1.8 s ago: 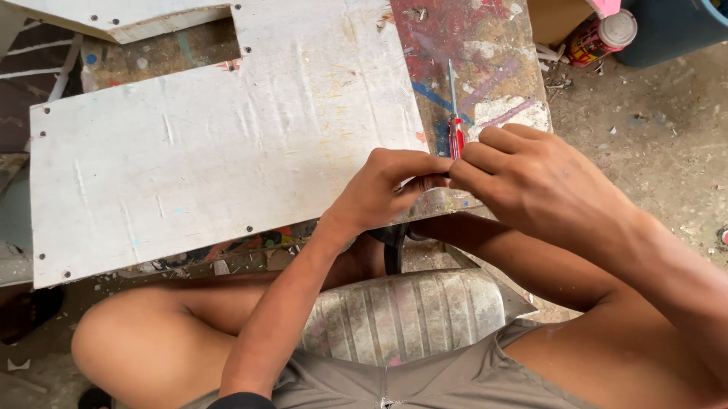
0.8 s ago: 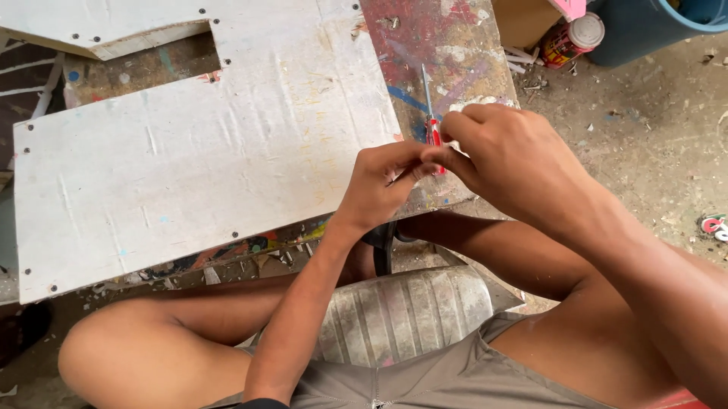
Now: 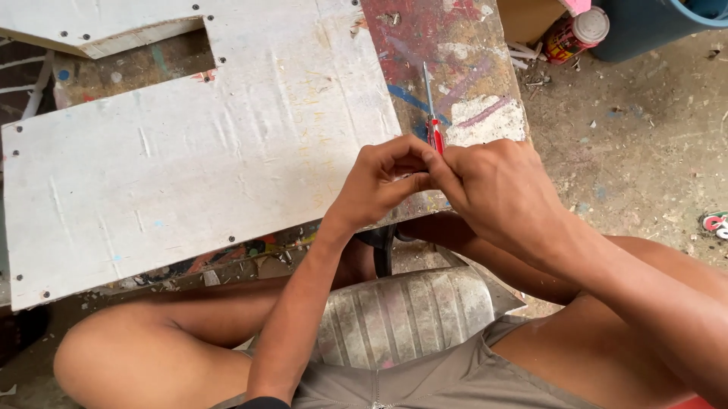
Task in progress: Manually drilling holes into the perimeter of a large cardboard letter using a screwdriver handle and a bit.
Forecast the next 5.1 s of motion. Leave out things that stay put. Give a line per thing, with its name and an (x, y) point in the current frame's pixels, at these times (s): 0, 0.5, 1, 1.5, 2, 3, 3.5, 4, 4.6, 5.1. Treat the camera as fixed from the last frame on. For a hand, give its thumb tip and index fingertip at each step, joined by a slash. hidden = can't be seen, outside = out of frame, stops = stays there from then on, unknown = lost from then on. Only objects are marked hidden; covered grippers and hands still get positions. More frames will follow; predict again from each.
black drill bit: hidden hidden hidden (440, 146) hidden hidden hidden (432, 163) hidden hidden
left hand: (438, 178)/(435, 169) (426, 159)/(435, 174) (432, 156)/(444, 159) (433, 159)/(438, 153) (424, 164)/(448, 164) (440, 173)/(432, 169) (440, 176)/(435, 163) (433, 178)/(443, 134) (417, 186)/(436, 163) (424, 182)/(431, 158)
right hand: (427, 155)/(468, 191) (437, 156)/(458, 173) (455, 167)/(448, 163) (428, 159)/(466, 148) (424, 161)/(473, 161) (424, 156)/(487, 170) (420, 157)/(471, 163) (442, 137)/(474, 145) (417, 178)/(458, 185) (415, 162)/(473, 179)

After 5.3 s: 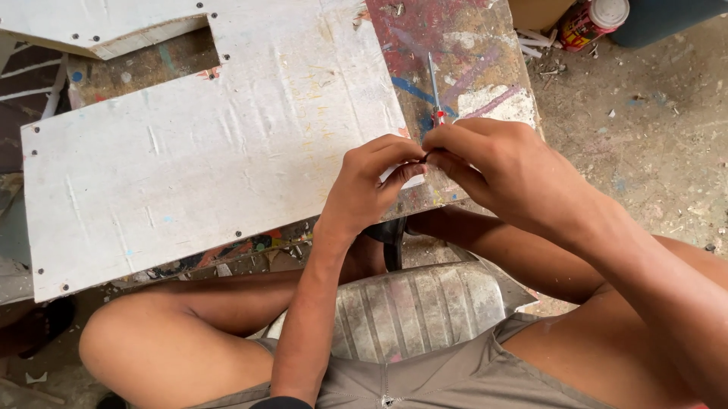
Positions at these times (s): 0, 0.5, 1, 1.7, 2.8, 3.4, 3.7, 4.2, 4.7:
black drill bit: hidden hidden (477, 123) (501, 96) (434, 101) (461, 108) stops
small black screw: hidden hidden (488, 135) (488, 135) (488, 135) (488, 135) (488, 135) (440, 142) (413, 159)
left hand: (425, 167)/(423, 159) (431, 171)/(435, 157) (382, 134)/(395, 104) (390, 133)/(393, 126) (415, 188)/(414, 128) (420, 187)/(414, 129) (429, 184)/(414, 130) (426, 171)/(429, 150) (411, 160)/(414, 156)
right hand: (435, 160)/(432, 151) (427, 149)/(483, 167) (478, 102)/(531, 137) (529, 106)/(534, 121) (462, 143)/(444, 139) (494, 113)/(479, 111) (491, 140)/(495, 127) (446, 150)/(450, 149) (420, 163)/(418, 164)

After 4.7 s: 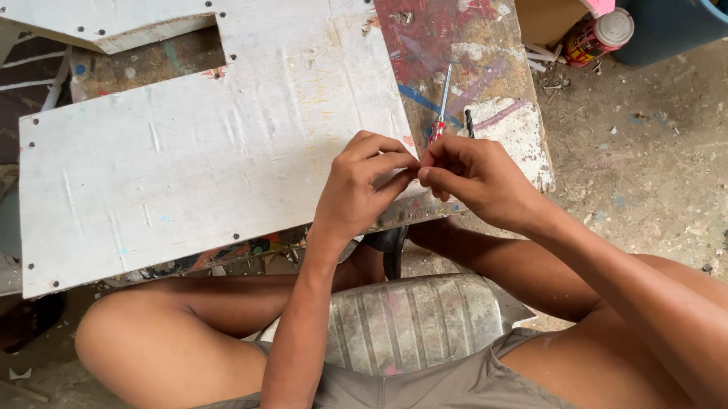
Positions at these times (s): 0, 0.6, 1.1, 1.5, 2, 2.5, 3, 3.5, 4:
red-handled screwdriver: (440, 124) (438, 122) (439, 123) (483, 117) (463, 145) (450, 153) (449, 155) (458, 155) (461, 150)
left hand: (415, 170)/(418, 167) (417, 171)/(425, 165) (421, 178)/(426, 182) (410, 178)/(412, 161) (409, 182)/(411, 163) (413, 179)/(419, 177) (412, 181)/(418, 168) (411, 181)/(417, 173) (411, 181)/(415, 176)
right hand: (425, 173)/(422, 174) (458, 162)/(431, 150) (449, 159)/(426, 157) (495, 106)/(505, 80) (478, 134)/(485, 112) (427, 172)/(463, 148) (444, 155)/(467, 138) (455, 159)/(483, 138) (467, 150)/(488, 125)

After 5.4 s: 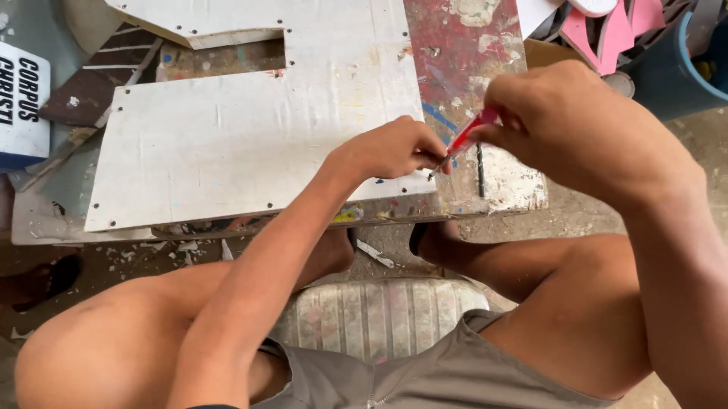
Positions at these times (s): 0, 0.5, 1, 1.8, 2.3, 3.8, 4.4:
red-handled screwdriver: (465, 136) (456, 153) (456, 149) (461, 142) (456, 137) (447, 150) (453, 146)
left hand: (436, 164)/(447, 177) (439, 183)/(445, 193) (433, 182)/(438, 189) (432, 179)/(439, 186) (434, 179)/(439, 186) (423, 174)/(432, 186) (432, 176)/(441, 179)
right hand: (473, 131)/(521, 130) (458, 156)/(503, 154) (491, 152)/(512, 148) (470, 146)/(482, 102) (490, 147)/(472, 100) (462, 158)/(461, 140) (481, 140)/(509, 144)

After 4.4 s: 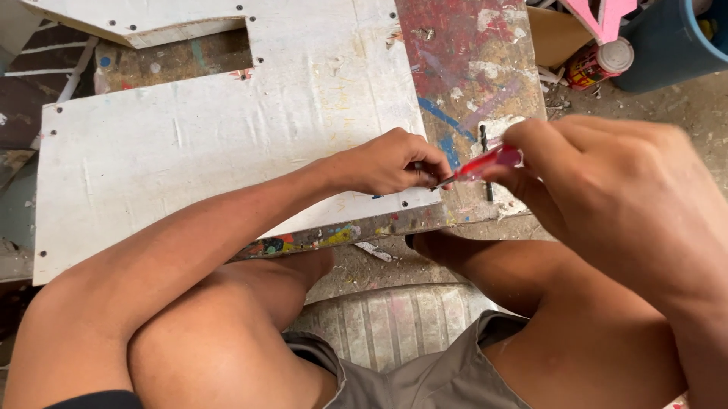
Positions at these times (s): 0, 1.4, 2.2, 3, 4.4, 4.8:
red-handled screwdriver: (471, 169) (472, 174) (500, 147) (485, 158) (471, 162) (483, 167)
left hand: (438, 187)/(449, 190) (443, 210)/(451, 199) (502, 181)/(532, 130) (478, 201)/(476, 148) (468, 179)/(497, 158) (474, 183)/(474, 167)
right hand: (506, 161)/(542, 168) (470, 136)/(557, 181) (495, 144)/(514, 132) (451, 149)/(523, 159) (491, 173)/(480, 146) (457, 159)/(517, 180)

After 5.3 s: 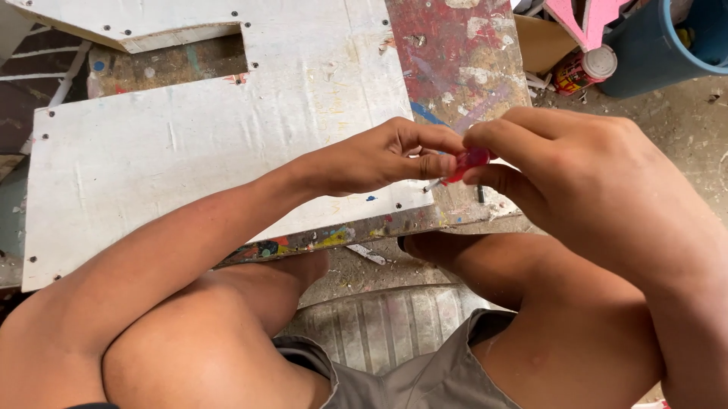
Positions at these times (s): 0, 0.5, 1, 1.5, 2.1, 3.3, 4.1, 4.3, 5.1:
red-handled screwdriver: (460, 168) (478, 166) (464, 164) (465, 177) (458, 182) (458, 175) (478, 176) (466, 177) (465, 182)
left hand: (456, 167)/(478, 171) (470, 192)/(462, 166) (466, 184)/(478, 162) (457, 173)/(490, 188) (457, 198)/(443, 176) (458, 194)/(456, 180) (465, 189)/(460, 177) (475, 195)/(456, 178) (458, 190)/(487, 184)
right hand: (489, 167)/(484, 161) (453, 147)/(518, 179) (490, 183)/(466, 144) (459, 173)/(515, 189) (458, 140)/(511, 188) (494, 148)/(500, 174) (462, 161)/(519, 194) (453, 184)/(520, 169) (481, 178)/(472, 178)

